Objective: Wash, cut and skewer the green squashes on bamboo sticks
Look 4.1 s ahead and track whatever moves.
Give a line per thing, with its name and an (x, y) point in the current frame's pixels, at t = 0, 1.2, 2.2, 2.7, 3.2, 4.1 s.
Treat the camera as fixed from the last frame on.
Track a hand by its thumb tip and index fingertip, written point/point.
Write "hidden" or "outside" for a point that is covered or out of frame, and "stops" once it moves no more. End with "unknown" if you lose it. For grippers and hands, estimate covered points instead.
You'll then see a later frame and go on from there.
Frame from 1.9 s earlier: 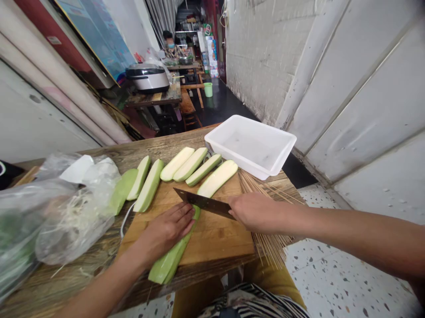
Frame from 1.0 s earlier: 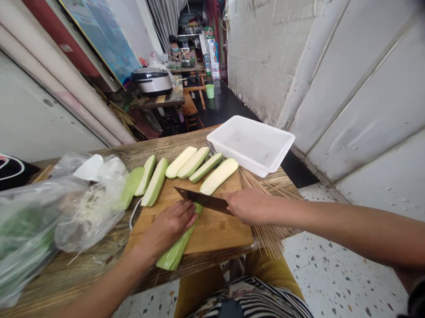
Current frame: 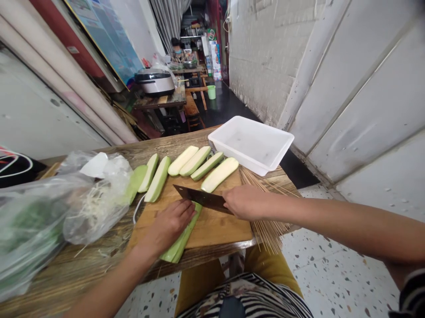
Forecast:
cleaver with wooden handle: (203, 199) (197, 199) (190, 209) (193, 215) (188, 218) (183, 222)
left hand: (193, 214)/(196, 208) (187, 220)/(192, 213) (182, 227)/(188, 219) (183, 226)/(188, 220) (179, 231)/(186, 224) (176, 235)/(184, 228)
right hand: (228, 205)/(228, 205) (226, 210)/(225, 208) (221, 216)/(222, 215) (221, 223)/(224, 224) (219, 225)/(219, 222) (215, 229)/(218, 228)

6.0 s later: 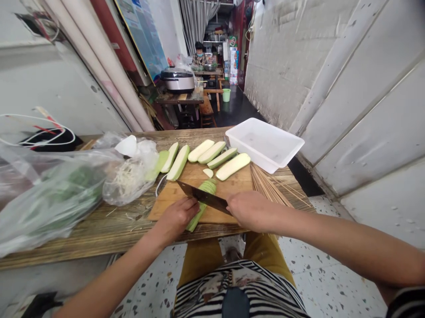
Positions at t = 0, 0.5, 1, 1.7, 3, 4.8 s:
cleaver with wooden handle: (206, 197) (205, 200) (205, 202) (201, 204) (200, 209) (198, 203)
green squash half: (201, 207) (200, 206) (199, 206) (200, 206) hidden (202, 195)
left hand: (197, 210)/(201, 207) (193, 214)/(198, 211) (193, 214)/(197, 211) (185, 224)/(198, 218) unknown

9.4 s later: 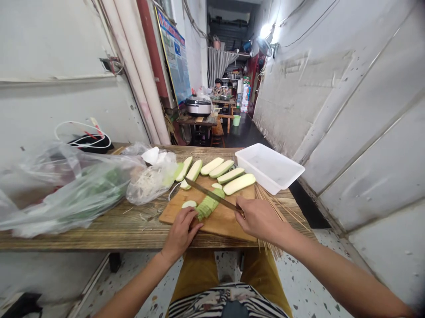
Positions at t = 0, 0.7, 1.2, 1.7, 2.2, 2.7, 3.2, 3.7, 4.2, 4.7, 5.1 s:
cleaver with wooden handle: (216, 197) (222, 216) (223, 227) (246, 212) (219, 215) (136, 173) (139, 177) (143, 181) stops
pale squash slice: (189, 204) (201, 203) (208, 196) (196, 195) stops
bamboo skewer: hidden hidden hidden hidden hidden hidden hidden hidden (286, 206) (284, 203) (296, 213)
left hand: (198, 222)/(199, 213) (204, 207)/(202, 194) (209, 196)/(207, 190) (189, 193)/(190, 188) (145, 224)/(147, 214) (122, 250)/(126, 239) unknown
right hand: (237, 211)/(239, 208) (250, 214)/(247, 214) (257, 223)/(257, 222) (263, 224)/(263, 218) (209, 239)/(193, 209) (106, 206)/(119, 182) unknown

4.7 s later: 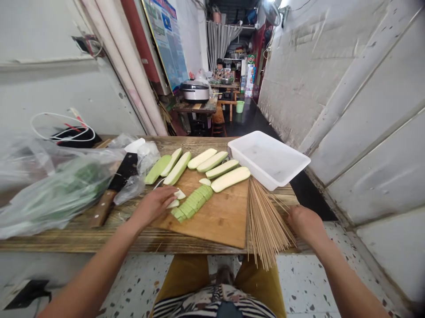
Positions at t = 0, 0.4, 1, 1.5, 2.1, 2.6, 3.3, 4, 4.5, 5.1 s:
pale squash slice: (180, 194) (181, 191) (191, 187) (192, 186) (186, 191) (186, 191) (188, 193) (208, 199) stops
bamboo skewer: (280, 204) (293, 220) (233, 227) (229, 220) (195, 233) (196, 231) (198, 234) (210, 231) stops
left hand: (178, 196)/(179, 191) (182, 198)/(177, 194) (187, 193)/(184, 189) (186, 189)/(185, 189) (172, 193)/(176, 190) (173, 192)/(177, 189) (174, 194)/(177, 189) (199, 197)/(202, 195) stops
right hand: (294, 215)/(293, 219) (313, 244)/(316, 254) (261, 248)/(254, 241) (242, 248)/(235, 231) (212, 268)/(202, 253) (213, 266)/(203, 250) (212, 267)/(206, 251) (213, 248)/(208, 235) (214, 247)/(210, 233) (212, 244)/(208, 231)

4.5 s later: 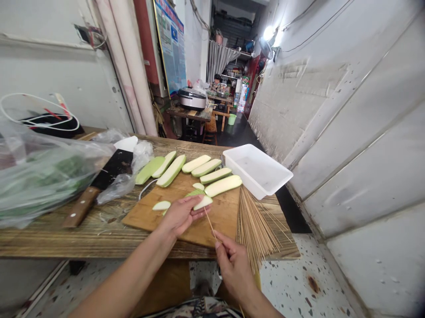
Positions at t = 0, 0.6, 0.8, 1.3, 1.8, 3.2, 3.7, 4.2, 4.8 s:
pale squash slice: (203, 202) (203, 203) (204, 203) (204, 205) (204, 206) (204, 208) (204, 208) (210, 212) (210, 218)
left hand: (201, 198)/(205, 197) (201, 198)/(205, 197) (201, 199)/(205, 198) (202, 200)/(205, 200) (202, 202)/(205, 201) (202, 203)/(205, 202) (202, 204)/(204, 203) (206, 204)/(210, 204) (207, 211)/(211, 210)
right hand: (216, 243)/(210, 231) (214, 240)/(208, 230) (214, 240)/(208, 230) (215, 238)/(208, 229) (213, 239)/(207, 230) (210, 237)/(204, 226) (209, 236)/(202, 228) (212, 227)/(205, 223) (216, 243)/(209, 242)

